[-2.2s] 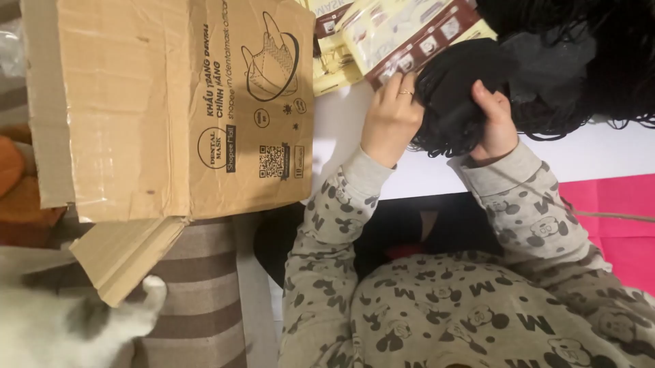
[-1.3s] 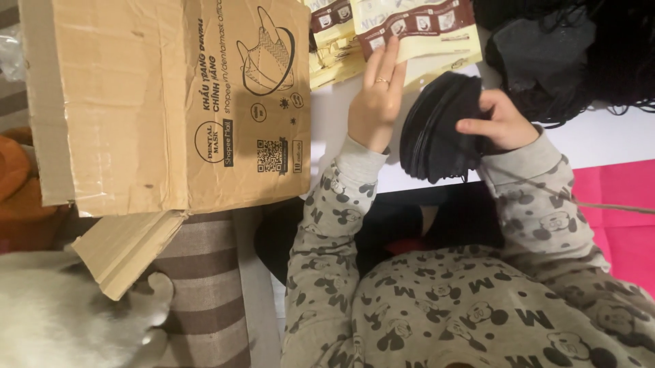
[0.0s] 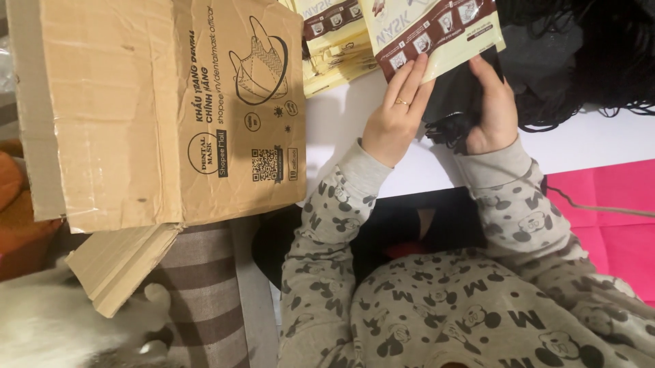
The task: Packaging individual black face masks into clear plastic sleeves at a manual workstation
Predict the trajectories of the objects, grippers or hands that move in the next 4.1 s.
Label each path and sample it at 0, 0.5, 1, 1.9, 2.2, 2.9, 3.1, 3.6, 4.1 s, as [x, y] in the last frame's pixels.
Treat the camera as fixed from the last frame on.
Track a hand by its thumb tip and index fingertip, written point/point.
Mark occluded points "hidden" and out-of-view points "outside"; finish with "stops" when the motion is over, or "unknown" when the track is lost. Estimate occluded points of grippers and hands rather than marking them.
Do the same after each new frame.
stack of black face masks: [453, 100] [469, 93] [467, 92] [476, 58] [480, 65] [475, 81] [456, 99] [459, 101] [450, 115]
cream and brown plastic mask sleeve: [430, 26] [432, 18] [440, 20] [533, 13] [537, 20] [486, 8] [438, 23] [426, 43] [431, 50]
left hand: [420, 94]/[433, 69] [421, 99]/[432, 71] [425, 96]/[430, 70] [389, 74]/[368, 49] [417, 11]/outside [443, 34]/outside [411, 77]/[408, 41] [409, 109]/[395, 81] [413, 103]/[419, 93]
right hand: [478, 63]/[467, 50] [462, 91]/[467, 61] [455, 84]/[469, 61] [466, 79]/[471, 62] [467, 90]/[478, 67] [484, 95]/[480, 70] [470, 112]/[464, 85] [478, 102]/[468, 77] [457, 115]/[469, 91]

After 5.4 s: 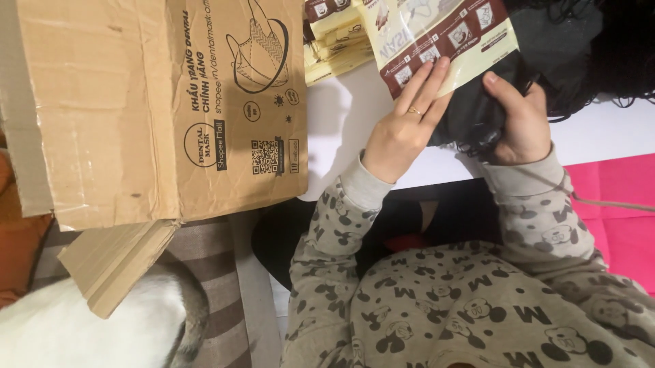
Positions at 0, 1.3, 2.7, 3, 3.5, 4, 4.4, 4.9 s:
stack of black face masks: [476, 107] [465, 113] [479, 88] [466, 77] [444, 55] [418, 47] [441, 56] [398, 50]
cream and brown plastic mask sleeve: [435, 36] [419, 57] [419, 58] [420, 58] [434, 61] [429, 60] [446, 65] [415, 57]
left hand: [424, 101]/[451, 74] [434, 110]/[420, 79] [449, 101]/[439, 93] [445, 100]/[439, 104] [440, 105]/[429, 71] [439, 92]/[425, 71] [458, 102]/[448, 96] [429, 94]/[426, 81]
right hand: [494, 80]/[486, 68] [472, 87]/[483, 74] [454, 99]/[462, 99] [460, 101]/[463, 88] [470, 116]/[472, 100] [468, 117]/[467, 96] [458, 100]/[457, 106] [499, 117]/[461, 86]

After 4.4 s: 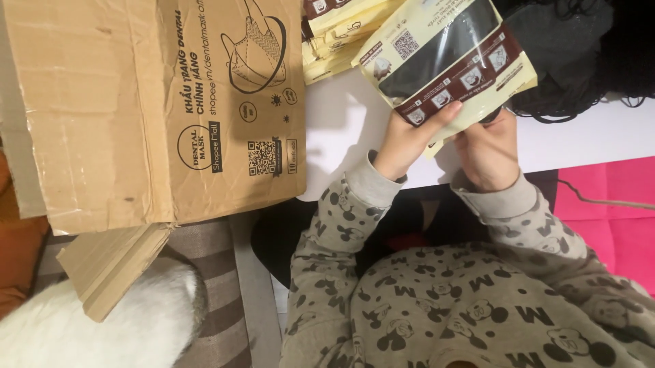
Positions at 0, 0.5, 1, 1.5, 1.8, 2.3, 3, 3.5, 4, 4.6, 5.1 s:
stack of black face masks: [440, 54] [397, 49] [396, 49] [399, 53] [419, 57] [423, 88] [427, 130] [448, 122] [439, 131] [441, 126] [433, 126]
cream and brown plastic mask sleeve: [445, 63] [414, 56] [419, 56] [423, 56] [443, 54] [478, 55] [438, 98] [451, 90] [450, 101] [446, 91] [439, 95]
left hand: [457, 101]/[447, 94] [428, 93]/[425, 79] [427, 92]/[427, 78] [443, 93]/[436, 77] [443, 105]/[444, 78] [470, 108]/[467, 70] [438, 78]/[408, 58] [460, 82]/[429, 49] [460, 76]/[433, 84] [422, 71]/[410, 32] [421, 69]/[409, 23]
right hand: [457, 99]/[456, 105] [497, 116]/[460, 85] [495, 108]/[449, 83] [472, 107]/[443, 66] [488, 62]/[468, 63] [472, 75]/[476, 69] [473, 64]/[467, 37] [505, 50]/[478, 33] [493, 50]/[472, 37] [486, 52]/[480, 53] [469, 66]/[468, 61]

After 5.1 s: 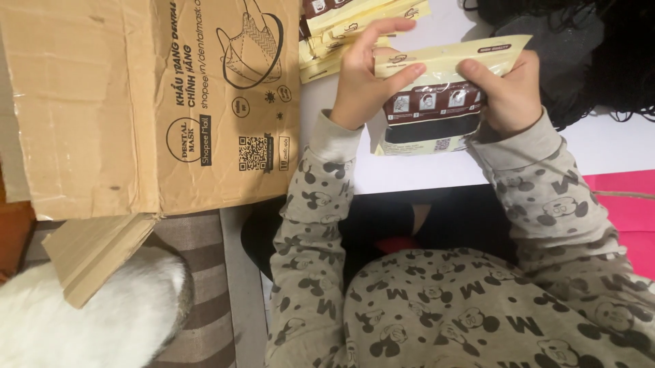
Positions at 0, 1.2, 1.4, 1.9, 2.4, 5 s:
stack of black face masks: [432, 128] [432, 120] [432, 120] [390, 88] hidden hidden
cream and brown plastic mask sleeve: [438, 97] [444, 89] [444, 89] [365, 65] outside hidden
left hand: [420, 71]/[409, 24] [406, 58]/[389, 91] [409, 59]/[400, 83] [368, 103]/[335, 64] outside [385, 23]/[385, 5]
right hand: [469, 68]/[468, 63] [507, 46]/[498, 81] [509, 46]/[495, 75] [575, 49]/[499, 12] [537, 39]/[469, 31] unknown

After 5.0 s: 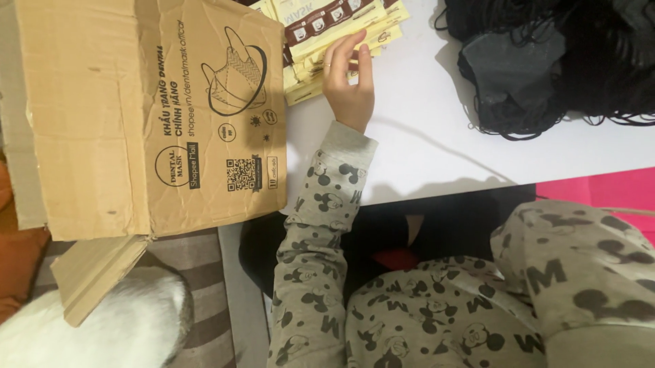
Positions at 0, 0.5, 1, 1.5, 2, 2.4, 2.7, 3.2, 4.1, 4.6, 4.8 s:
black face mask: [512, 70] [512, 70] [512, 70] [503, 62] [513, 64] [425, 102] [358, 111] [390, 99] [399, 109] [399, 108] hidden
black face mask: hidden hidden hidden hidden hidden [497, 70] [497, 70] [501, 59] [509, 66] [492, 76] [411, 104]
left hand: [367, 50]/[366, 34] [376, 53]/[376, 38] [374, 56]/[374, 41] [387, 60]/[388, 48] [404, 69]/[407, 60] [422, 98]/[431, 69] [345, 101]/[353, 90] [368, 98]/[385, 90] [377, 105]/[395, 102] [379, 106]/[393, 117] [386, 103]/[403, 99]

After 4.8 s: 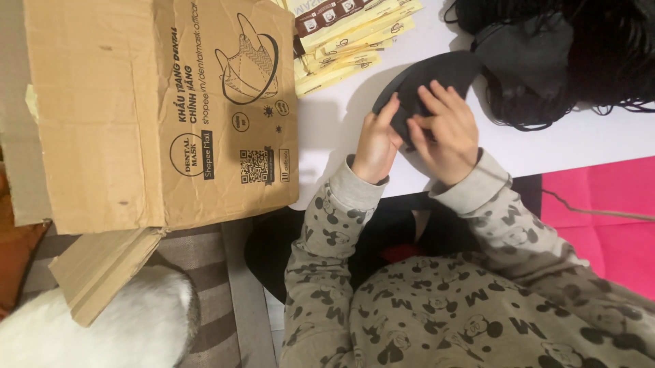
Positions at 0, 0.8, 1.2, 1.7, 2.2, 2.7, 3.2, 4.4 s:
black face mask: [430, 90] [437, 102] [420, 103] [419, 101] [418, 102] hidden hidden hidden
black face mask: [524, 59] [524, 59] [524, 59] [522, 49] [537, 50] [427, 93] [426, 89] [432, 113]
left hand: [393, 95]/[409, 91] [408, 107]/[414, 96] [412, 108]/[414, 98] [406, 105]/[406, 96] [405, 104]/[406, 96] [390, 99]/[412, 97] [366, 104]/[405, 97] [414, 109]/[408, 81]
right hand: [414, 115]/[419, 117] [470, 103]/[507, 62] [446, 111]/[475, 74] [491, 77]/[506, 54] [527, 68]/[531, 74] [413, 140]/[403, 125] [407, 132]/[402, 113] [494, 91]/[490, 59]

